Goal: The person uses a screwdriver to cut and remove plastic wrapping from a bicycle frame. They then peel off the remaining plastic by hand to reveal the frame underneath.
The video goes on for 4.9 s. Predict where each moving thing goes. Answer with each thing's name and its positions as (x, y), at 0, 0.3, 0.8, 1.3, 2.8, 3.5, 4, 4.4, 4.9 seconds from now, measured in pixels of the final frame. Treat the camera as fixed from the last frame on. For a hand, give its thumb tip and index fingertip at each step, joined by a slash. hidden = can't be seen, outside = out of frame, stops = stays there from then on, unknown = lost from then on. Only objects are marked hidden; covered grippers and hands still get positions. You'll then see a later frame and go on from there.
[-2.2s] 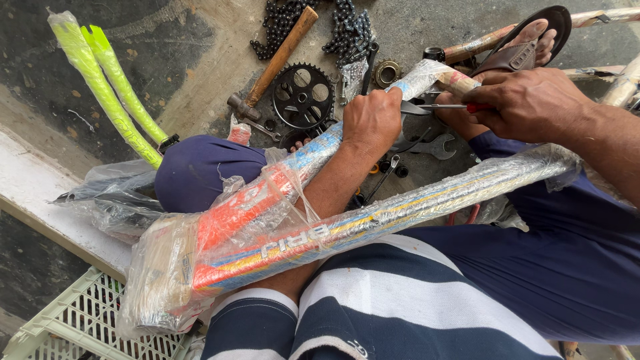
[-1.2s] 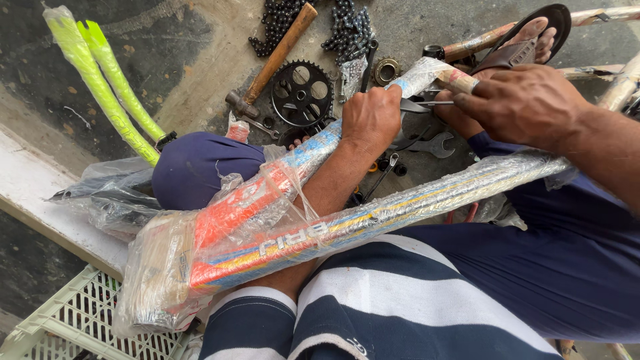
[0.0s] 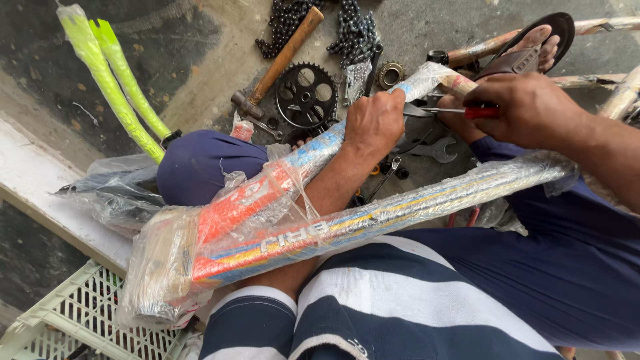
red-handled screwdriver: (467, 112) (464, 111) (461, 120) (459, 117) (458, 104) (459, 101) (467, 109) (460, 106) (461, 105)
right hand: (466, 121)/(468, 103) (467, 116)/(471, 105) (449, 125)/(451, 113) (457, 120)/(456, 115) (469, 105)/(453, 95) (482, 105)/(464, 95) (468, 122)/(465, 95) (479, 115)/(459, 92) (481, 118)/(463, 96)

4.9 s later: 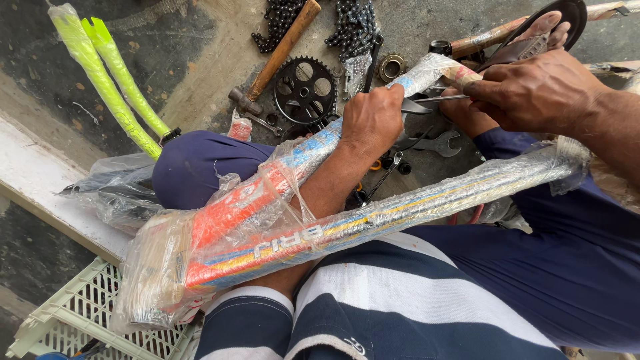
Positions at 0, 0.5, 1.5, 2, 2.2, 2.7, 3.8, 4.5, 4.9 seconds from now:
red-handled screwdriver: (465, 96) (459, 101) (452, 104) (452, 101) (488, 91) (430, 163) (404, 100) (401, 97) (417, 94)
black bottle holder bracket: (413, 107) (411, 105) (411, 105) (404, 105) (395, 102) (385, 96) (366, 112) (363, 112) (372, 104)
left hand: (395, 99)/(393, 102) (390, 98)/(390, 103) (391, 96)/(390, 101) (387, 102)/(386, 102) (378, 102)/(379, 97) (365, 96)/(374, 77) (347, 115)/(360, 93) (358, 112)/(370, 93) (369, 103)/(368, 93)
right hand: (486, 109)/(468, 86) (467, 121)/(474, 105) (465, 119)/(452, 100) (458, 117)/(443, 101) (514, 112)/(503, 89) (419, 172)/(429, 169) (378, 102)/(380, 90) (373, 108)/(382, 98) (382, 96)/(396, 86)

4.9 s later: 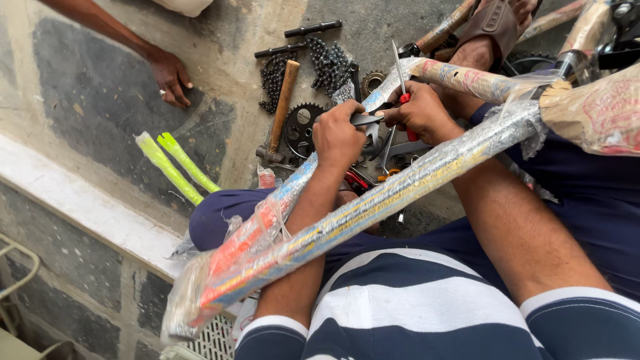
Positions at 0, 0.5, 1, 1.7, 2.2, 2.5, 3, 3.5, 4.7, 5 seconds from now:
red-handled screwdriver: (404, 97) (411, 96) (396, 105) (392, 105) (388, 105) (392, 99) (390, 102) (556, 209) (455, 93) (453, 94)
black bottle holder bracket: (366, 121) (375, 111) (381, 110) (381, 109) (382, 110) (383, 108) (385, 105) (395, 101) (394, 111) (393, 112)
left hand: (365, 121)/(361, 113) (371, 113)/(363, 105) (373, 114)/(366, 108) (372, 110)/(367, 107) (373, 113)/(368, 107) (376, 111)/(368, 104) (376, 110)/(370, 102) (388, 107)/(376, 99) (386, 143)/(389, 127) (386, 145)/(388, 128)
right hand: (370, 112)/(382, 98) (371, 101)/(379, 93) (384, 112)/(380, 97) (379, 110)/(382, 99) (378, 110)/(383, 95) (380, 108)/(384, 95) (380, 107)/(386, 96) (578, 229)/(558, 200) (460, 103)/(450, 86) (459, 104)/(450, 87)

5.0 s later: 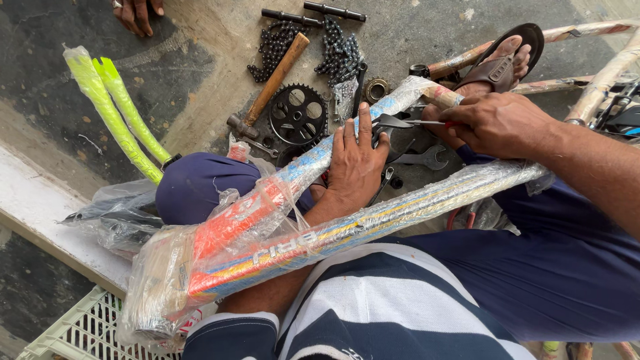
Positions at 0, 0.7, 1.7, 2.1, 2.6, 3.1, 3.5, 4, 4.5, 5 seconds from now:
red-handled screwdriver: (447, 123) (442, 122) (432, 126) (432, 124) (442, 128) (450, 129) (448, 128) (441, 126) (435, 126) (434, 123)
right hand: (451, 133)/(444, 116) (462, 135)/(452, 122) (432, 129)/(425, 119) (451, 136)/(428, 117) (447, 140)/(439, 119) (449, 130)/(442, 119) (453, 133)/(445, 124) (457, 139)/(442, 120) (445, 137)/(436, 119) (446, 133)/(436, 123)

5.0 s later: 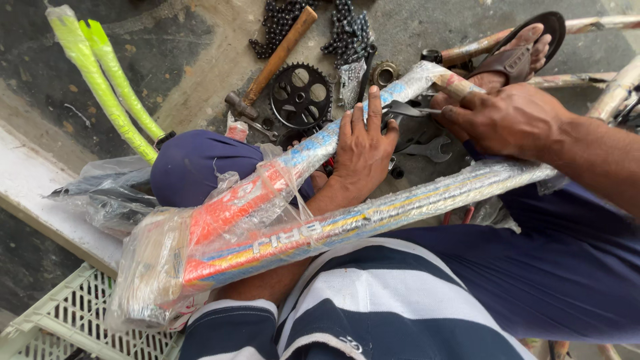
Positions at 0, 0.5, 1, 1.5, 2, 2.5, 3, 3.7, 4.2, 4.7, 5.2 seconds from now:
red-handled screwdriver: (443, 112) (442, 111) (500, 113) (451, 141) (457, 129) (452, 126) (446, 134) (439, 142) (526, 118) (455, 115) (448, 118)
black bottle holder bracket: (401, 109) (401, 107) (403, 104) (398, 100) (401, 100) (401, 101) (401, 100) (405, 96) (410, 102) (413, 113) (412, 115)
left hand: (385, 133)/(387, 122) (386, 130)/(387, 121) (388, 128)/(388, 99) (382, 111)/(365, 98) (390, 109)/(371, 102) (389, 111)/(371, 102) (388, 107)/(372, 98) (389, 102)/(376, 93) (388, 108)/(379, 100) (406, 127)/(383, 113) (407, 127)/(383, 114)
right hand: (455, 123)/(445, 111) (472, 121)/(439, 101) (503, 134)/(510, 110) (461, 157)/(461, 150) (455, 147)/(450, 124) (454, 147)/(449, 121) (440, 146)/(446, 125) (439, 158)/(443, 147) (534, 141)/(525, 116) (472, 131)/(457, 110) (464, 136)/(447, 114)

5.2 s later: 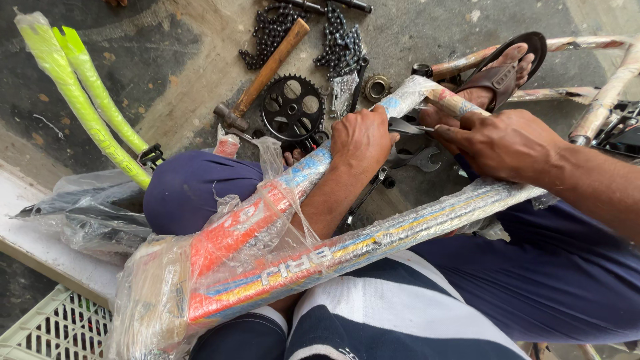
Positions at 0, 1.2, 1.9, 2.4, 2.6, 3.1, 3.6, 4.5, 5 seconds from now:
red-handled screwdriver: (438, 131) (446, 138) (436, 134) (444, 127) (484, 131) (517, 213) (558, 230) (422, 140) (420, 141)
black bottle holder bracket: (403, 127) (402, 129) (402, 131) (399, 119) (395, 114) (390, 107) (389, 113) (391, 126) (391, 130)
left hand: (399, 140)/(374, 126) (401, 141)/(376, 125) (401, 146)/(377, 131) (387, 125)/(376, 115) (372, 110)/(372, 111) (368, 105)/(364, 106) (371, 128)/(357, 121) (380, 140)/(354, 125) (378, 142)/(356, 127)
right hand: (455, 149)/(437, 127) (459, 152)/(450, 134) (457, 151)/(445, 137) (450, 132)/(445, 122) (487, 145)/(488, 123) (506, 234)/(502, 203) (532, 258)/(522, 227) (444, 153)/(418, 137) (433, 162)/(414, 140)

